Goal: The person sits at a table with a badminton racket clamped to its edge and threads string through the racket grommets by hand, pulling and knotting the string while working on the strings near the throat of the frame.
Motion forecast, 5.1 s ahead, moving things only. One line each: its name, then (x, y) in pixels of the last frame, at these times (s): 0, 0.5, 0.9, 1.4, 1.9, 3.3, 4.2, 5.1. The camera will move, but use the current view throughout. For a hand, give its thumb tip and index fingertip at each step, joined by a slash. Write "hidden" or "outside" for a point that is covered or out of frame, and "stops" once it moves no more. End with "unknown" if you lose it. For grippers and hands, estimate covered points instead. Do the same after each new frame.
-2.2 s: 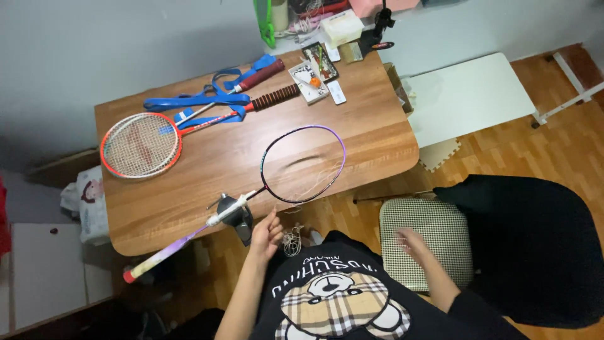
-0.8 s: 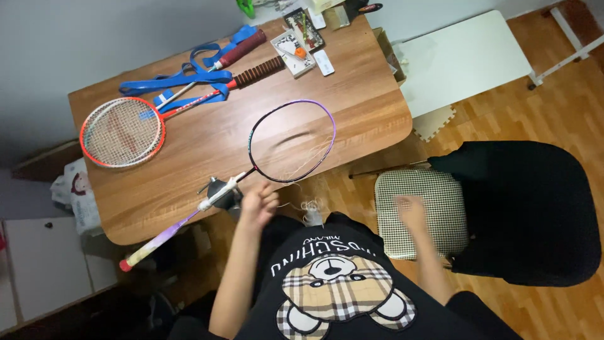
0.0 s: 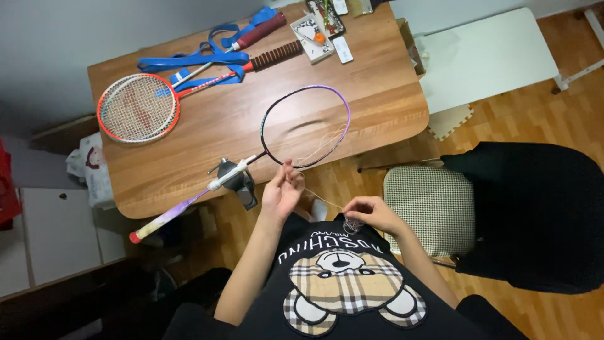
tangled white racket string: (351, 224) (333, 210) (365, 188) (388, 190) (404, 225) (402, 200) (396, 201) (363, 201)
left hand: (281, 168)/(289, 160) (335, 205)/(336, 205) (343, 200)/(345, 207) (360, 181)/(370, 187) (349, 159)/(349, 166) (325, 136)/(342, 122) (386, 191)/(387, 186) (370, 185)/(374, 176)
right hand: (348, 216)/(346, 214) (341, 207)/(339, 199) (382, 175)/(385, 173) (402, 181)/(398, 176) (421, 221)/(418, 218) (421, 218)/(407, 221) (426, 208)/(429, 190) (463, 190)/(457, 193)

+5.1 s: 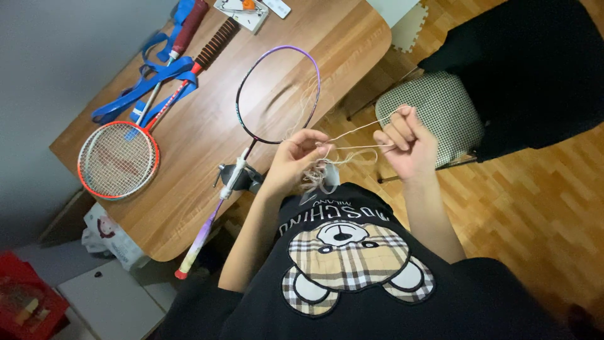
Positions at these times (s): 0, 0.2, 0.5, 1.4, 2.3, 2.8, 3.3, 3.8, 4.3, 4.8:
tangled white racket string: (325, 168) (343, 161) (335, 148) (323, 157) (317, 156) (316, 161) (337, 160) (325, 156) (345, 162) (344, 155)
left hand: (323, 150)/(324, 139) (330, 156)/(332, 145) (325, 152)/(326, 147) (315, 162)/(315, 158) (319, 164)/(317, 163) (317, 169)/(315, 173) (327, 175)/(327, 168) (301, 155)/(305, 156) (334, 180)/(348, 151) (285, 144)/(291, 125)
right hand: (412, 111)/(408, 117) (394, 120)/(390, 121) (341, 149)/(345, 140) (327, 151)/(334, 142) (320, 167)/(321, 161) (323, 165)/(323, 159) (348, 137)/(347, 133) (361, 142)/(353, 152) (367, 149)/(362, 156) (394, 154)/(390, 154)

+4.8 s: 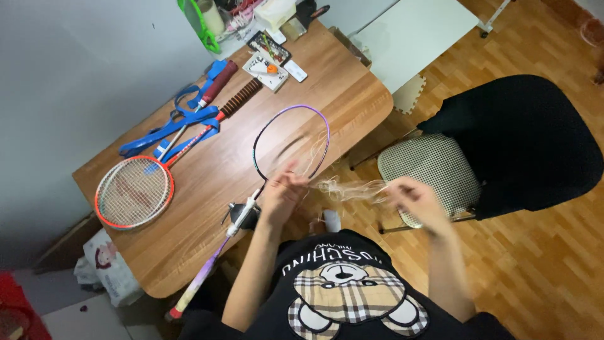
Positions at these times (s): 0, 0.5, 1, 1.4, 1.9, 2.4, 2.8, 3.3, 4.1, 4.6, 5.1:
tangled white racket string: (344, 190) (391, 165) (417, 173) (385, 172) (370, 177) (368, 181) (369, 173) (350, 185) (345, 190) (343, 182) (341, 183)
left hand: (290, 176)/(296, 159) (292, 167)/(296, 152) (389, 180)/(391, 156) (377, 167)/(378, 151) (368, 172)/(368, 157) (365, 176)/(368, 168) (360, 175)/(362, 163) (345, 176)/(349, 173) (341, 178)/(344, 175) (339, 178)/(343, 173) (337, 179)/(341, 171)
right hand: (391, 192)/(388, 193) (466, 159)/(459, 165) (480, 170)/(465, 175) (442, 194)/(445, 168) (378, 173)/(379, 166) (382, 170)/(381, 170) (374, 175)/(380, 164) (369, 169)/(367, 169) (358, 175)/(361, 168) (347, 183)/(353, 175) (349, 179)/(354, 173)

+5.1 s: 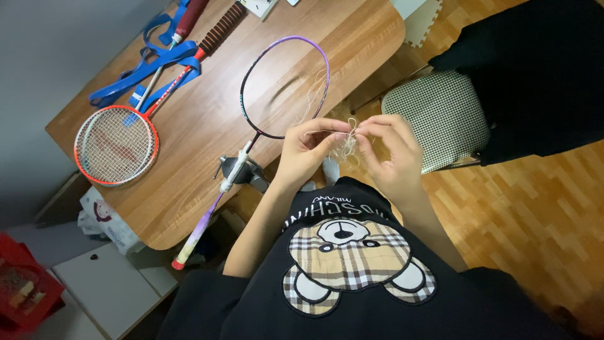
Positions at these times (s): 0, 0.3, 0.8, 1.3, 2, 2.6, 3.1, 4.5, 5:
tangled white racket string: (347, 142) (353, 141) (357, 141) (351, 141) (373, 148) (366, 152) (350, 148) (335, 101) (322, 107)
left hand: (342, 137)/(346, 128) (345, 141)/(347, 128) (350, 144)/(351, 129) (348, 145)/(340, 133) (336, 157)/(345, 141) (331, 153)/(331, 142) (335, 143)/(340, 134) (320, 145)/(314, 126) (316, 142)/(313, 128)
right hand: (356, 137)/(363, 131) (357, 141)/(364, 135) (367, 137)/(373, 132) (348, 147)/(355, 134) (390, 116)/(385, 117) (377, 127)/(373, 131) (348, 139)/(349, 125) (335, 136)/(328, 134) (331, 138)/(326, 135)

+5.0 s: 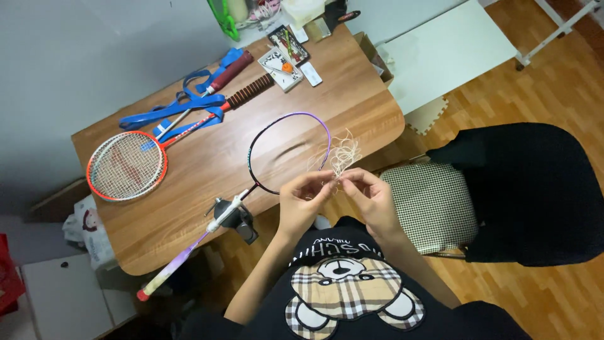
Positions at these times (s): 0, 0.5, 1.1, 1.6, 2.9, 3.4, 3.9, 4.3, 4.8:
tangled white racket string: (343, 157) (333, 165) (337, 169) (335, 166) (348, 172) (354, 173) stops
left hand: (332, 185)/(331, 173) (334, 181)/(335, 168) (333, 180)/(341, 178) (339, 183)/(345, 181) (339, 182)/(352, 187) (345, 186)/(353, 185) (346, 196)/(349, 188) (344, 193)/(348, 185) (346, 191)/(349, 179)
right hand: (346, 184)/(342, 181) (345, 177)/(347, 172) (349, 183)/(348, 178) (351, 181)/(354, 176) (359, 195)/(359, 191) (352, 203)/(358, 186) (366, 193)/(366, 183) (361, 189)/(367, 181) (353, 191)/(359, 185)

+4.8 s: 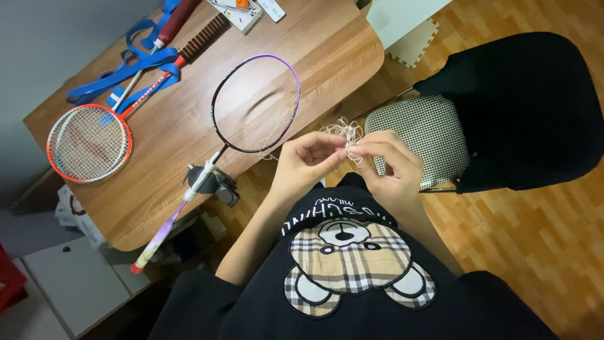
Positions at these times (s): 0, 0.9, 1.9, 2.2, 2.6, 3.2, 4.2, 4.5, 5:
tangled white racket string: (346, 136) (341, 139) (343, 145) (347, 158) (328, 165) (318, 149) (299, 130) (303, 134) (296, 135)
left hand: (341, 154)/(343, 141) (342, 157)/(346, 147) (341, 151)/(340, 148) (345, 164)/(341, 155) (329, 177)/(323, 167) (307, 163)/(306, 154) (294, 148)/(291, 131) (296, 149)/(293, 133) (296, 147)/(290, 126)
right hand: (350, 155)/(355, 148) (353, 160)/(354, 152) (346, 153)/(349, 146) (347, 157)/(350, 156) (346, 161)/(348, 167) (367, 137)/(365, 146) (309, 144)/(309, 135) (307, 144)/(307, 125) (310, 140)/(310, 134)

